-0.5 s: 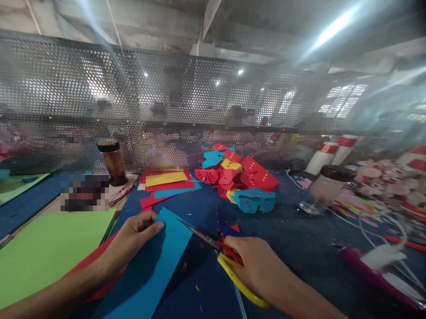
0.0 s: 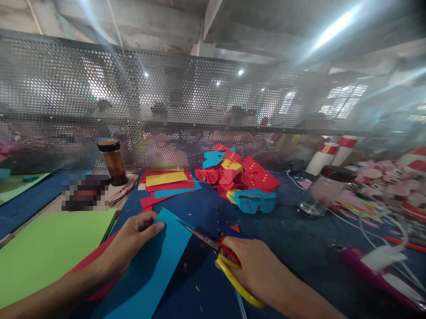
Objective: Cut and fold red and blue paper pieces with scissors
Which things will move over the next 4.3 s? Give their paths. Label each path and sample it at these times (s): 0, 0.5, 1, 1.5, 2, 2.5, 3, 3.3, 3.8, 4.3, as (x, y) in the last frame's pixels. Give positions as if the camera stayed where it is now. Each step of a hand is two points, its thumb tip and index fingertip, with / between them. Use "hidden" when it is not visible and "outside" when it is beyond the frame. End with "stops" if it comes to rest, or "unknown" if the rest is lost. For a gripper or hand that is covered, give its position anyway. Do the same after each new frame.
large blue paper sheet: (150, 266) (151, 267) (152, 269) (157, 272) stops
left hand: (168, 221)/(160, 233) (169, 224)/(161, 235) (171, 226)/(164, 236) (172, 231)/(170, 239) (171, 231)/(169, 241) (172, 231)/(169, 240) (172, 231)/(169, 240) (172, 232)/(170, 240) (173, 231)/(169, 241) (171, 229)/(165, 242)
right hand: (220, 261)/(229, 263) (220, 263)/(226, 262) (214, 269)/(226, 264) (213, 271)/(224, 265) (212, 270)/(226, 268) (213, 267)/(227, 268) stops

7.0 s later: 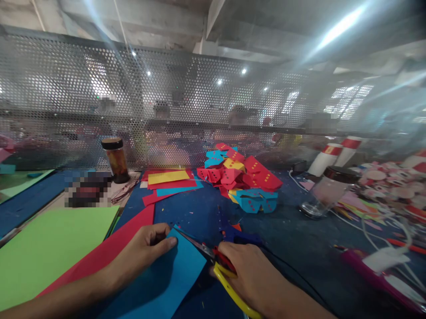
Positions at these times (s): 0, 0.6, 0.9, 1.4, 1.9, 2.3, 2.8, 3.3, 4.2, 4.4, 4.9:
scissors with yellow and red handles: (214, 255) (218, 254) (222, 245) (221, 244) (220, 242) (221, 243) (219, 244) stops
large blue paper sheet: (164, 279) (164, 283) (169, 309) (174, 301) (168, 286) (164, 303) (183, 281) stops
left hand: (178, 236)/(166, 250) (180, 241)/(166, 253) (183, 290)/(167, 303) (181, 274)/(172, 289) (177, 249)/(165, 267) (174, 228)/(172, 276) (189, 242)/(193, 242) (192, 239)/(197, 241) (191, 240)/(193, 244) (191, 242)/(187, 253) (192, 240)/(187, 246)
right hand: (215, 270)/(224, 269) (215, 263)/(227, 266) (216, 254)/(231, 259) (220, 252)/(231, 257) (221, 250)/(231, 255) stops

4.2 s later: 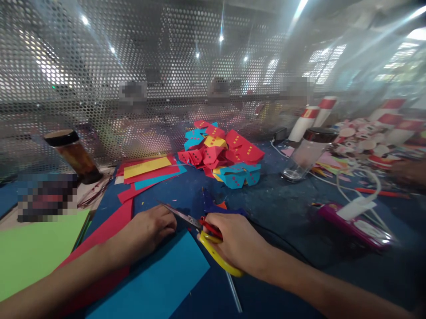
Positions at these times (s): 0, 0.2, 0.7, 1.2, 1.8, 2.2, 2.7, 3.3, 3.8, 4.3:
left hand: (174, 228)/(177, 232) (174, 231)/(171, 242) (176, 228)/(171, 236) unknown

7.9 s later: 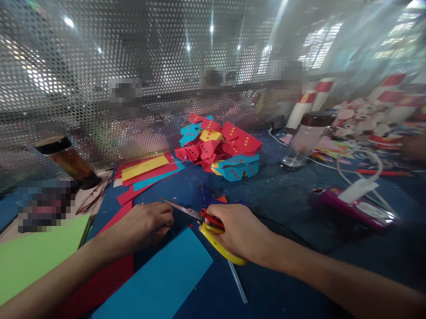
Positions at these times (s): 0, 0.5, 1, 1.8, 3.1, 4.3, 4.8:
scissors with yellow and red handles: (202, 221) (202, 220) (202, 220) (204, 218) (214, 196) (216, 193) (214, 197)
thin blue paper strip: (171, 231) (171, 231) (170, 230) (172, 225) (189, 218) (160, 194) (160, 194)
left hand: (163, 223)/(166, 231) (162, 224)/(165, 230) (160, 222)/(164, 230) (159, 218)/(165, 222) (173, 213)/(172, 211) (175, 232)/(177, 214) (178, 264)/(183, 228)
right hand: (205, 227)/(215, 228) (204, 226)/(217, 229) (204, 226)/(219, 229) (206, 225)/(217, 225) (204, 218)/(211, 214) (204, 209)/(211, 210) (201, 215)/(211, 215)

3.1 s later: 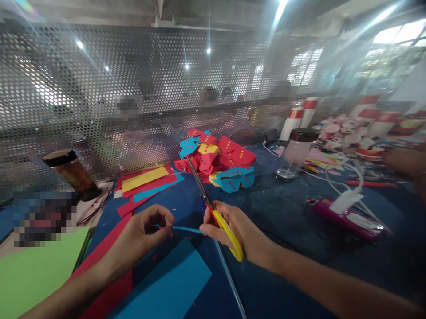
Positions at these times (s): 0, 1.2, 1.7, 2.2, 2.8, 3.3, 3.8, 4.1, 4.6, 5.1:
scissors with yellow and red handles: (212, 207) (213, 205) (211, 209) (209, 212) (208, 213) (206, 213) (209, 219) (211, 216) (210, 227) (209, 229)
large blue paper sheet: (168, 284) (168, 284) (171, 289) (171, 295) (172, 297) (169, 273) (162, 267) (137, 259) (61, 268) (92, 259)
thin blue paper strip: (188, 229) (160, 204) stops
left hand: (173, 224)/(171, 222) (174, 244)/(176, 225) (176, 278)/(182, 240) (178, 270)/(180, 241) (175, 266)/(180, 251) (180, 236)/(173, 239) (179, 226)/(176, 232) (169, 212)/(165, 220) (139, 204)/(142, 209) (142, 207)/(144, 209)
right hand: (202, 229)/(208, 225) (202, 220)/(209, 221) (199, 226)/(209, 226) (200, 227)/(206, 228) (200, 230)/(206, 228) (197, 232)/(204, 231) (197, 231)/(204, 234) (205, 233)/(205, 228) (207, 241)/(217, 241) (211, 240)/(219, 240)

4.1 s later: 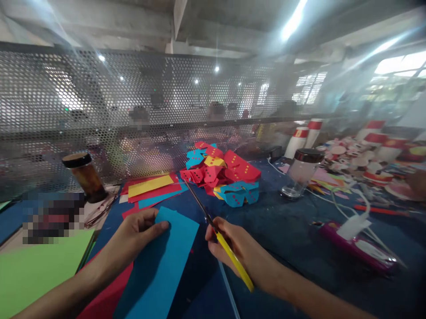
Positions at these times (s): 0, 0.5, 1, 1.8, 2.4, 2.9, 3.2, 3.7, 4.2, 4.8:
scissors with yellow and red handles: (215, 229) (213, 241) (212, 243) stops
large blue paper sheet: (160, 262) (131, 255) (134, 256) (138, 256) (136, 257) stops
left hand: (176, 223)/(170, 230) (149, 212)/(150, 217) (150, 215)/(151, 217) (151, 216)/(151, 222) (151, 216)/(150, 223) (152, 216)/(149, 223) stops
right hand: (208, 247)/(208, 242) (210, 255)/(219, 257) (213, 255)/(222, 256) stops

